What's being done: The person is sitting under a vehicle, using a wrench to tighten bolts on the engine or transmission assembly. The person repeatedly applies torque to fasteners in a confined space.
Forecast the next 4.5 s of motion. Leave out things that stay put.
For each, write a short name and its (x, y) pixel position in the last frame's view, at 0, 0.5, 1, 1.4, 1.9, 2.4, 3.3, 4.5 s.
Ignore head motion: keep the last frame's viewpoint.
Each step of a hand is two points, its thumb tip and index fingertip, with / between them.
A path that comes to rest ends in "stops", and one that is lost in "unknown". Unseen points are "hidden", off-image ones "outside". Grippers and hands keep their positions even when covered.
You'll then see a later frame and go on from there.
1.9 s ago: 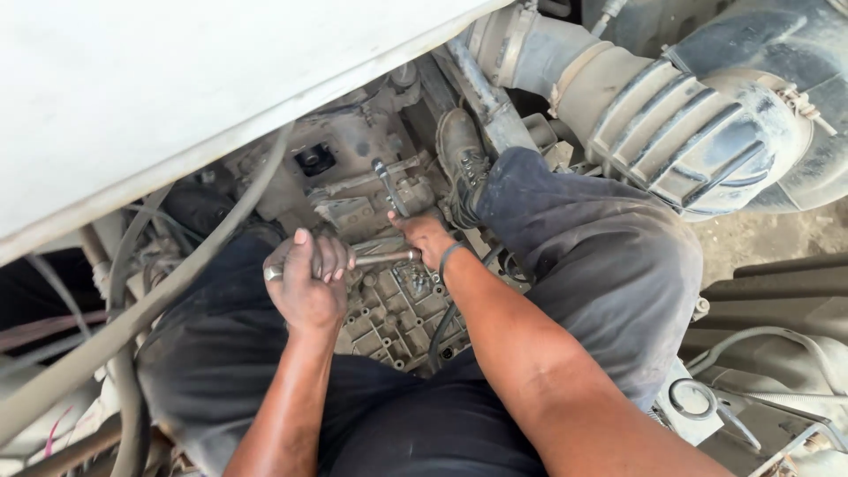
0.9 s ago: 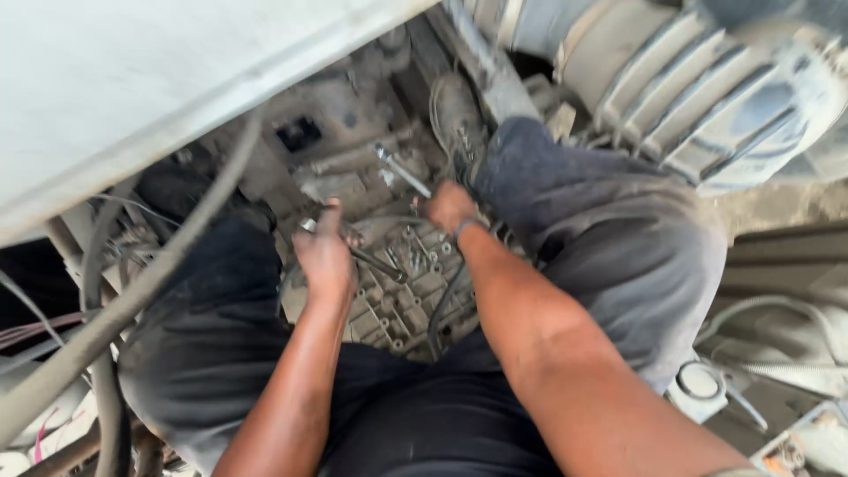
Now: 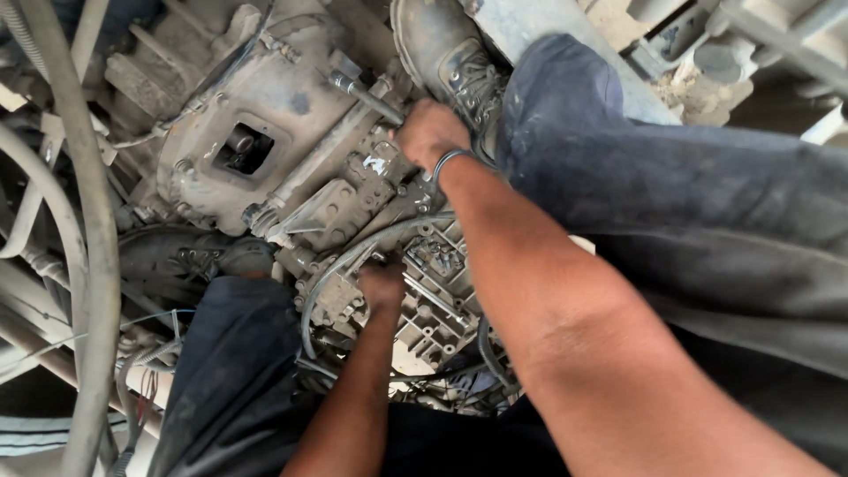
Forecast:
L-shaped socket wrench: (380, 107) (377, 96) (347, 92) (352, 90) (349, 101) (357, 115) (357, 108) (354, 101)
straight metal extension bar: (427, 295) (402, 278) (409, 259) (416, 242) (425, 217) stops
left hand: (397, 247)/(388, 259) (396, 237)/(380, 241) (414, 244)/(406, 249) (417, 222)/(412, 220) (348, 113)/(362, 113) (353, 112)/(362, 113) (368, 119)/(370, 122) (374, 123)/(375, 126)
right hand: (391, 134)/(420, 132) (382, 118)/(406, 124) (352, 109)/(381, 112) (361, 108)/(380, 117) (359, 125)/(372, 132) (391, 126)/(384, 141) (400, 138)/(408, 132) (400, 133)/(405, 129)

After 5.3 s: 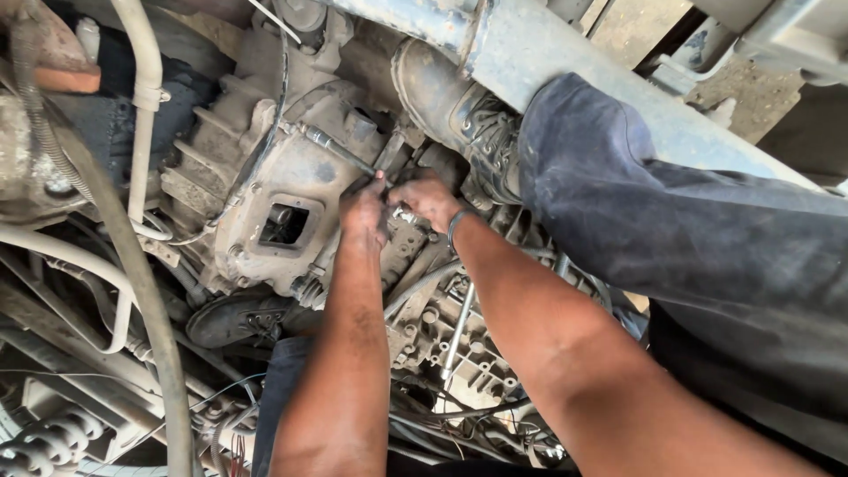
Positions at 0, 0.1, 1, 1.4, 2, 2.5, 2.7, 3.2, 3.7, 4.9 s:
right hand: (386, 199)/(393, 199) (393, 192)/(400, 181) (401, 176)/(391, 190) (407, 197)/(407, 179) (406, 216)/(412, 202) (399, 208)/(406, 184) (407, 168)/(411, 181) (418, 212)/(421, 203) (412, 197)/(422, 188) (403, 185)/(393, 193)

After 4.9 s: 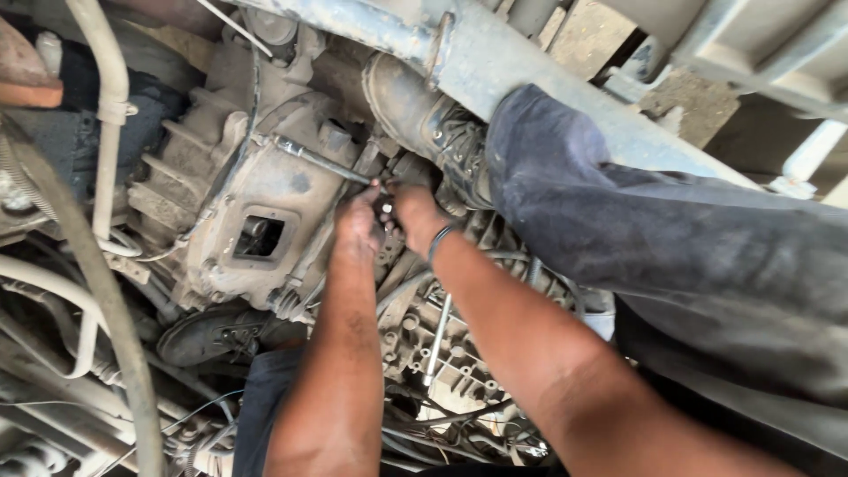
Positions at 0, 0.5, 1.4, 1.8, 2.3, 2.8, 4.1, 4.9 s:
right hand: (391, 186)/(382, 195) (390, 213)/(391, 188) (405, 201)/(406, 194) (391, 196)/(386, 206) (391, 211)/(399, 216) (382, 197)/(379, 169) (384, 187)/(384, 196) (389, 209)/(392, 169)

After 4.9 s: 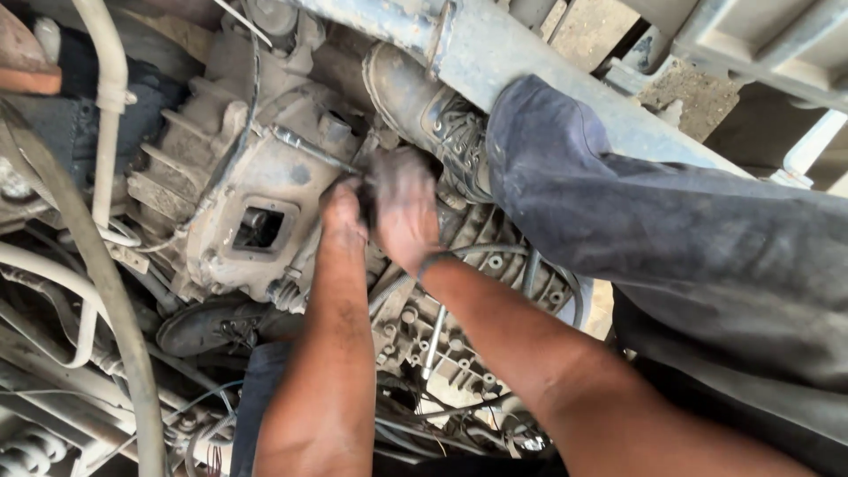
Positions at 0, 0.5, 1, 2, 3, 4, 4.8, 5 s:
right hand: (382, 209)/(385, 170) (372, 209)/(384, 209) (385, 183)/(392, 206) (376, 190)/(372, 193) (381, 198)/(394, 186) (363, 191)/(361, 207) (368, 183)/(385, 188) (364, 234)/(368, 203)

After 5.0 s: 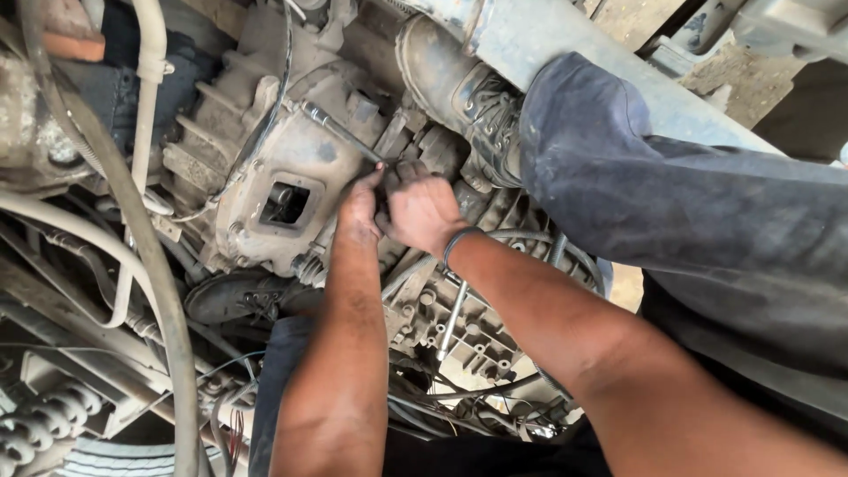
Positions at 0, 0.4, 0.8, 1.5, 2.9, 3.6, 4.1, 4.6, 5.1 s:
L-shaped socket wrench: (356, 143) (355, 141) (353, 137) (355, 139) (356, 139) (350, 138) (355, 138) (359, 136) (375, 129)
left hand: (378, 166)/(391, 165) (377, 163)/(393, 162) (371, 145)/(387, 149) (368, 160)/(376, 155) (383, 159)/(389, 152) (377, 151)/(391, 155) (376, 156)/(381, 154) (395, 167)/(418, 154) (411, 171)/(407, 171)
right hand: (386, 212)/(392, 181) (403, 163)/(401, 165) (406, 187)/(406, 169) (406, 179)/(413, 161) (407, 193)/(406, 160) (401, 184)/(402, 166) (388, 180)/(394, 183) (387, 167)/(403, 164) (407, 160)/(417, 164)

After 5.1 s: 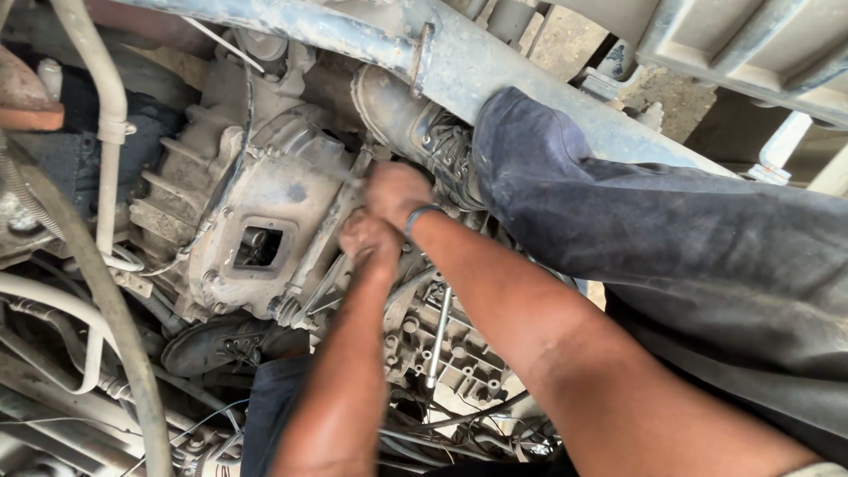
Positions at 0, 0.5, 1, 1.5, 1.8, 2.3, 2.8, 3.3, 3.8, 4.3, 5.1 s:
L-shaped socket wrench: (337, 170) (334, 194) (321, 188) (321, 187) (320, 183) (326, 183) (316, 193) (327, 184) (318, 184) (325, 191) (328, 187)
left hand: (376, 205)/(374, 205) (367, 240)/(365, 246) (389, 245)/(380, 241) (379, 235)/(382, 227) (378, 226)/(377, 215) (372, 215)/(369, 214) (321, 204)/(338, 184) (342, 179)/(356, 180) (338, 189)/(351, 194) (354, 195)/(352, 199) (355, 199)/(356, 198)
right hand: (370, 196)/(381, 198) (347, 219)/(366, 216) (345, 213)/(352, 204) (338, 205)/(351, 203) (337, 199)/(356, 198) (341, 181)/(353, 198) (322, 195)/(350, 211) (385, 237)/(386, 201) (359, 214)/(376, 210) (381, 183)/(369, 204) (359, 210)/(370, 195)

